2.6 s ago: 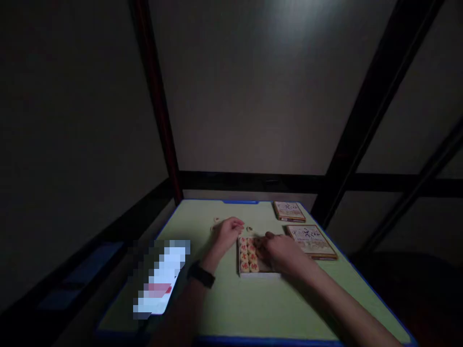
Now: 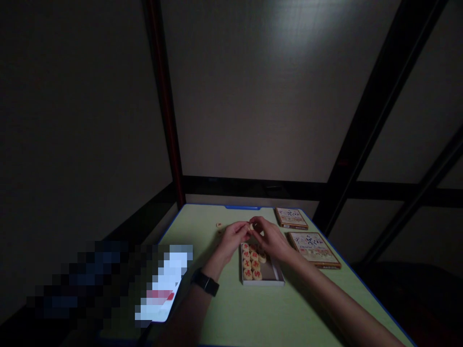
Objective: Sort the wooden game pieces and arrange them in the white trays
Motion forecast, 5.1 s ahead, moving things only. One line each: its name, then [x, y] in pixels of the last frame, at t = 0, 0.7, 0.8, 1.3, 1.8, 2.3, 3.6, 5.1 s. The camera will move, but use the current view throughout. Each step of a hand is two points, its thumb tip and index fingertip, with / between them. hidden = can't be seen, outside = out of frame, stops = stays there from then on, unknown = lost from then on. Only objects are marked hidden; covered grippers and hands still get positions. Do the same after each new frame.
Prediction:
left hand: [252, 226]/[252, 225] [251, 223]/[249, 237] [252, 223]/[250, 237] [254, 230]/[251, 235] [253, 229]/[251, 234] [255, 232]/[252, 238] [248, 224]/[248, 226] [248, 226]/[249, 228]
right hand: [251, 230]/[249, 224] [254, 238]/[250, 233] [253, 238]/[250, 234] [255, 236]/[253, 228] [258, 233]/[255, 224] [256, 236]/[251, 228] [276, 259]/[272, 259] [274, 256]/[270, 256]

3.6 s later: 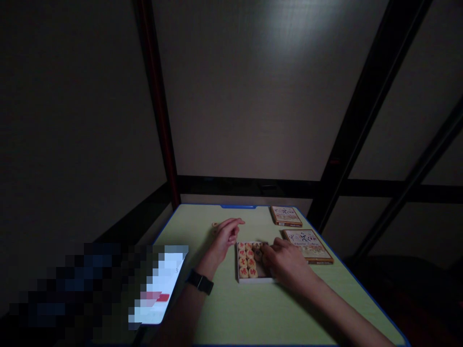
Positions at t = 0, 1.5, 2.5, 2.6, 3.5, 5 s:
left hand: [243, 223]/[244, 225] [243, 225]/[244, 226] [243, 226]/[244, 226] [243, 226]/[244, 226] [210, 227]/[215, 225] [222, 242]/[224, 241]
right hand: [272, 256]/[267, 256] [269, 254]/[266, 253] [269, 255]/[265, 250] [268, 255]/[264, 250] [248, 232]/[238, 228] [258, 237]/[249, 233]

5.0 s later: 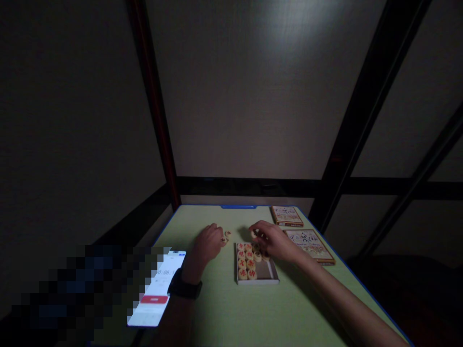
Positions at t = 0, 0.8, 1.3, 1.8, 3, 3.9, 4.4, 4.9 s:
round wooden chess piece: [254, 233] [262, 255] [260, 255] [258, 260] stops
left hand: [222, 243]/[223, 242] [260, 265]/[254, 249] [259, 266]/[255, 248] [239, 227]/[234, 234] [240, 229]/[237, 239] [237, 227]/[234, 237] [209, 219]/[210, 222] [214, 228]/[220, 221]
right hand: [258, 238]/[249, 234] [259, 259]/[254, 257] [259, 258]/[254, 254] [263, 273]/[256, 267] [262, 271]/[258, 262] [264, 269]/[257, 261] [266, 271]/[256, 261] [266, 244]/[264, 245]

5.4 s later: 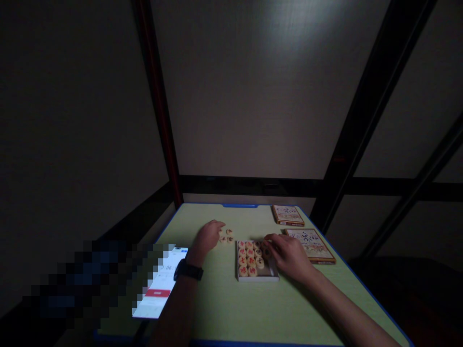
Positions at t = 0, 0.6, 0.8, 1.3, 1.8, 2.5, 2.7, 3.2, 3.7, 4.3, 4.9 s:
round wooden chess piece: hidden [229, 232] [229, 232] [225, 228] [227, 235] [228, 228] [228, 226] [252, 227] [250, 233] [268, 259] hidden
left hand: [218, 229]/[225, 225] [220, 229]/[227, 226] [219, 228]/[225, 225] [216, 229]/[222, 229] [209, 230]/[214, 228] [202, 215]/[206, 210] [220, 216]/[224, 216] [248, 227]/[249, 228] [250, 235]/[252, 230] [244, 223]/[243, 221] [242, 222]/[242, 220]
right hand: [267, 242]/[265, 243] [268, 239]/[266, 239] [256, 234]/[252, 233] [230, 231]/[227, 234] [232, 237]/[222, 239] [219, 246]/[213, 247] [230, 230]/[224, 227] [254, 229]/[251, 223] [248, 238]/[246, 229] [272, 263]/[264, 257] [274, 256]/[269, 256]

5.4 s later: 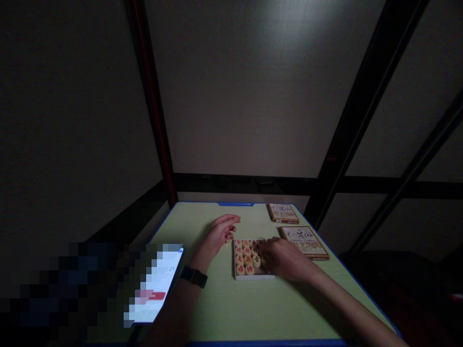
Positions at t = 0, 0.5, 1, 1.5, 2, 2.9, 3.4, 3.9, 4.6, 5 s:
round wooden chess piece: hidden hidden [219, 237] [218, 235] [218, 237] [219, 234] [214, 224] [214, 223] [226, 233] [235, 227]
left hand: [239, 221]/[238, 219] [224, 226]/[223, 224] [223, 251]/[225, 236] [223, 245]/[223, 236] [216, 244]/[220, 237] [217, 234]/[222, 236] [212, 225]/[216, 223] [212, 223]/[216, 221] [230, 239]/[226, 234] [236, 231]/[233, 228]
right hand: [270, 261]/[264, 262] [270, 261]/[260, 256] [247, 235]/[238, 234] [233, 235]/[225, 236] [227, 244]/[223, 240] [229, 240]/[226, 237] [226, 234]/[224, 237] [225, 237]/[221, 238] [252, 234]/[248, 233] [237, 224]/[237, 226]

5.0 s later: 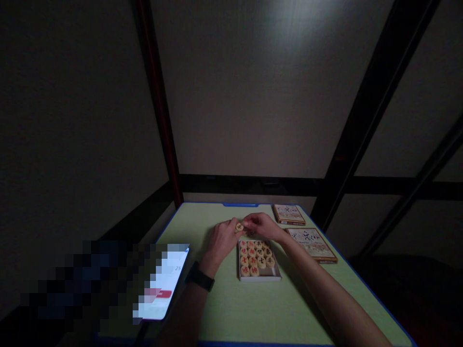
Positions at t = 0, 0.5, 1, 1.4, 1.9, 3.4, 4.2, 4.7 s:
round wooden chess piece: [239, 227] [263, 246] [270, 259] [268, 245] [266, 226] [269, 229] hidden hidden
left hand: [241, 232]/[238, 229] [234, 234]/[235, 227] [231, 237]/[232, 236] [238, 234]/[241, 231] [236, 234]/[239, 231] [239, 235]/[236, 235] [236, 230]/[236, 231] [237, 232]/[238, 231]
right hand: [242, 225]/[242, 227] [264, 247]/[261, 247] [274, 262]/[265, 265] [268, 244]/[264, 244] [262, 231]/[259, 225] [266, 234]/[258, 232] [267, 258]/[267, 258] [268, 272]/[266, 274]

